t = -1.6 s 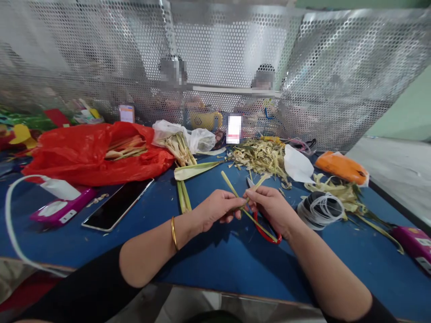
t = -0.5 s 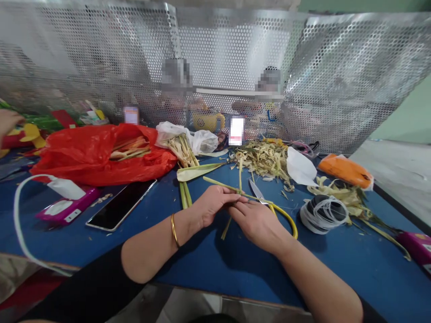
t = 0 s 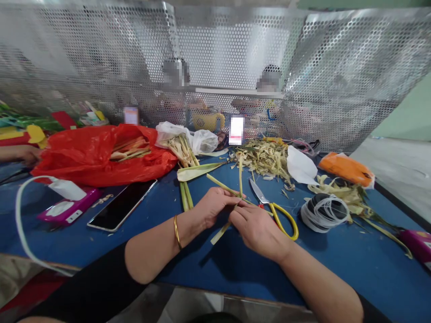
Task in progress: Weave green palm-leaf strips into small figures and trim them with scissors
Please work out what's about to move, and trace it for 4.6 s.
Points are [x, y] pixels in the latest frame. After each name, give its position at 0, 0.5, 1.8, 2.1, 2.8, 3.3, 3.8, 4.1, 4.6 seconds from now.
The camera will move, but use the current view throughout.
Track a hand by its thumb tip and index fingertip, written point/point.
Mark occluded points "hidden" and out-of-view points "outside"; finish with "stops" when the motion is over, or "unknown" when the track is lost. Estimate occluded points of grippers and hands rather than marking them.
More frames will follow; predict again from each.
woven green palm-leaf strips: [240, 197] [235, 189] [241, 202] [245, 213] [236, 198] [232, 187] [237, 192] [239, 194] [243, 197]
left hand: [247, 203]/[247, 200] [243, 189]/[239, 193] [247, 197]/[242, 206] [253, 216]/[248, 227] [241, 185]/[244, 194] [232, 182]/[236, 184] [243, 188]/[244, 192] [246, 188]/[246, 193] [246, 190]/[244, 193]
right hand: [234, 219]/[234, 231] [243, 199]/[246, 200] [259, 183]/[261, 183] [244, 195]/[247, 205] [242, 205]/[240, 210] [239, 204]/[239, 209] [228, 216]/[225, 216] [247, 195]/[243, 198] [247, 191]/[248, 198]

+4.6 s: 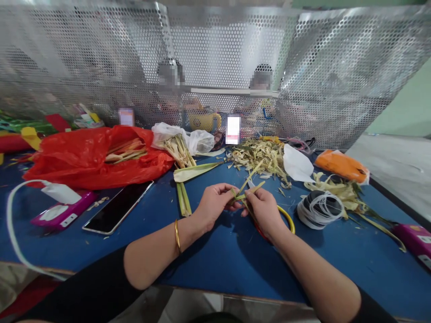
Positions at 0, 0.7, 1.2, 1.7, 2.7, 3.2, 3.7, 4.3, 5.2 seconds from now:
woven green palm-leaf strips: [239, 196] [236, 190] [235, 191] [242, 194] [240, 196] [240, 194] [239, 194] [241, 198] [247, 214]
left hand: [242, 189]/[240, 192] [240, 191]/[238, 190] [240, 193]/[237, 191] [249, 201]/[248, 198] [244, 200]/[238, 197] [243, 198]/[237, 195] [242, 197]/[237, 195] [246, 203]/[242, 200] [254, 219]/[252, 221]
right hand: [243, 189]/[244, 197] [243, 190]/[244, 196] [242, 198]/[235, 200] [247, 194]/[249, 200] [250, 186]/[248, 198] [246, 197]/[251, 208] [245, 192]/[248, 208] [241, 199]/[250, 213] [252, 181]/[256, 191]

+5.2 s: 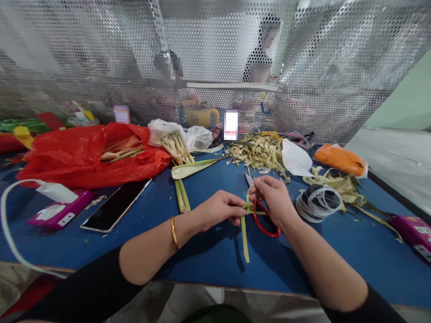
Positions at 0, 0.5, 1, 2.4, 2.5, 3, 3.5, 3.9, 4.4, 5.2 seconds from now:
woven green palm-leaf strips: [246, 209] [244, 207] [243, 205] [233, 193] [230, 188] [234, 187] [231, 184] [229, 183] [230, 188] [237, 202]
left hand: [252, 214]/[251, 216] [254, 207]/[246, 212] [251, 200]/[249, 210] [244, 194]/[241, 199] [241, 189]/[237, 194] [243, 192]/[237, 194] [239, 187]/[235, 186] [237, 178]/[235, 186] [240, 188]/[238, 192] [244, 206]/[245, 213]
right hand: [250, 177]/[255, 186] [248, 178]/[252, 186] [249, 178]/[252, 186] [252, 177]/[251, 184] [253, 181]/[251, 181] [231, 204]/[231, 210] [226, 216]/[222, 217] [239, 190]/[243, 201] [241, 193]/[238, 200] [234, 182]/[240, 193]

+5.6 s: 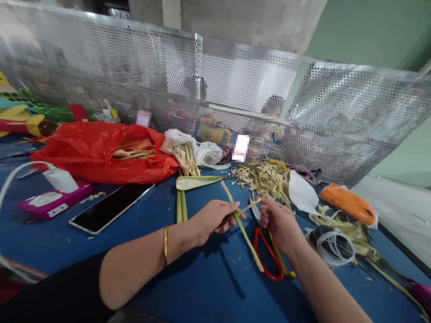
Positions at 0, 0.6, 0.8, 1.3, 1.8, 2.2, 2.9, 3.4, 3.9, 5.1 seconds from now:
woven green palm-leaf strips: [238, 214] [238, 218] [236, 210] [236, 208] [236, 207] [238, 205] [261, 212] [246, 223] [249, 227] [239, 222]
left hand: [245, 202]/[245, 220] [247, 214]/[243, 224] [239, 199]/[240, 215] [243, 202]/[241, 214] [245, 211]/[241, 210] [244, 210]/[241, 205] [248, 220]/[254, 210] [254, 220]/[254, 223] [242, 203]/[240, 193] [250, 216]/[247, 223]
right hand: [263, 195]/[257, 200] [258, 198]/[252, 207] [249, 211]/[249, 221] [247, 216]/[241, 211] [238, 229]/[229, 234] [258, 200]/[250, 210] [273, 196]/[266, 205] [251, 205]/[249, 215] [252, 204]/[252, 218] [246, 218]/[248, 230]

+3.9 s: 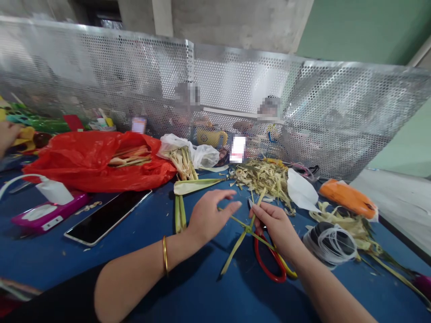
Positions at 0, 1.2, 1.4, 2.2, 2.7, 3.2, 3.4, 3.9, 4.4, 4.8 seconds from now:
woven green palm-leaf strips: [249, 229] [238, 224] [240, 236] [237, 221] [234, 218] [238, 216] [236, 212] [239, 216] [233, 208] [234, 213]
left hand: [240, 204]/[237, 194] [248, 218]/[246, 225] [251, 235]/[247, 245] [246, 211]/[241, 231] [244, 206]/[239, 220] [243, 216]/[242, 219] [246, 217]/[245, 218] [246, 220]/[248, 218] [238, 209]/[237, 205] [241, 217]/[237, 212]
right hand: [250, 205]/[251, 219] [245, 220]/[248, 231] [244, 216]/[242, 217] [242, 228]/[236, 231] [237, 231]/[236, 237] [243, 222]/[243, 230] [239, 226]/[234, 224] [243, 219]/[240, 225] [248, 209]/[250, 211] [243, 223]/[233, 225]

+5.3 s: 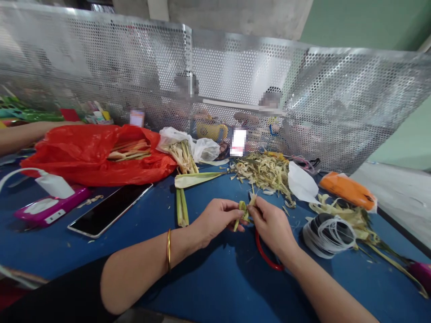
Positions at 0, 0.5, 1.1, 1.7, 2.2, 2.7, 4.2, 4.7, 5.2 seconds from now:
woven green palm-leaf strips: [243, 211] [237, 202] [242, 207] [242, 210] [242, 210] [246, 224] [237, 207] [239, 200] [237, 203]
left hand: [251, 217]/[251, 217] [242, 204]/[235, 199] [243, 212]/[243, 208] [242, 213]/[242, 213] [239, 216]/[243, 213] [243, 228]/[247, 230] [250, 209]/[244, 217] [250, 209]/[244, 214] [246, 203]/[243, 205]
right hand: [251, 207]/[253, 217] [247, 206]/[250, 207] [247, 206]/[249, 213] [245, 209]/[250, 212] [244, 208]/[249, 213] [247, 208]/[251, 214] [249, 208]/[243, 201] [239, 219]/[237, 223] [243, 215]/[242, 201]

